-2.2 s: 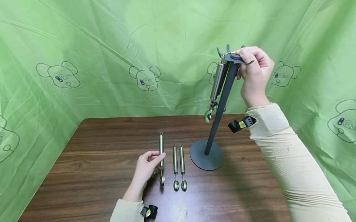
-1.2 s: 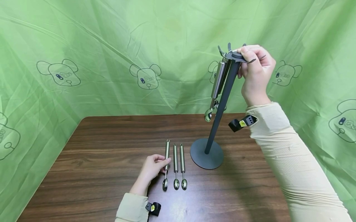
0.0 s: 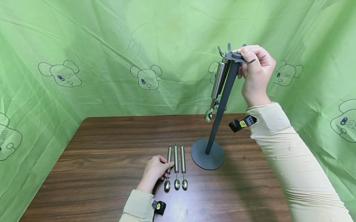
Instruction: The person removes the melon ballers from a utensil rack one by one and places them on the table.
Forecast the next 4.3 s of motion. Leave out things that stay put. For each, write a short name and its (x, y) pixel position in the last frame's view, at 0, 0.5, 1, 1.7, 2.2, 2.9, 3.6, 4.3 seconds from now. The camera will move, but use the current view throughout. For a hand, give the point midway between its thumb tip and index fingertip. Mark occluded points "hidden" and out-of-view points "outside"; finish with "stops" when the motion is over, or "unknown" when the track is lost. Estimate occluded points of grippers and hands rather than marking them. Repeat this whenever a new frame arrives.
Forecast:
left hand: (169, 165) (168, 165) (167, 163) (165, 141) (174, 127) (186, 107) (202, 94) (213, 86)

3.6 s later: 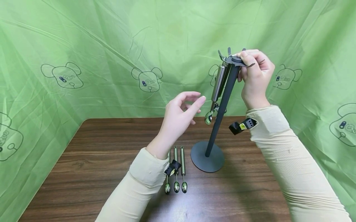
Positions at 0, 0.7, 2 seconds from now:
left hand: (203, 97) (213, 89) unknown

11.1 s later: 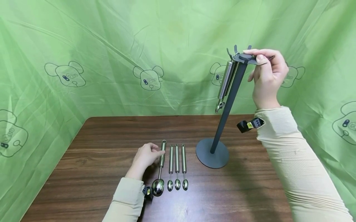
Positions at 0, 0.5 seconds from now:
left hand: (160, 150) (178, 122)

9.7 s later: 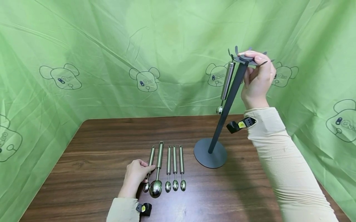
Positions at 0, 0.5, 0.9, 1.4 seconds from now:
left hand: (149, 169) (150, 169) (149, 168) (136, 156)

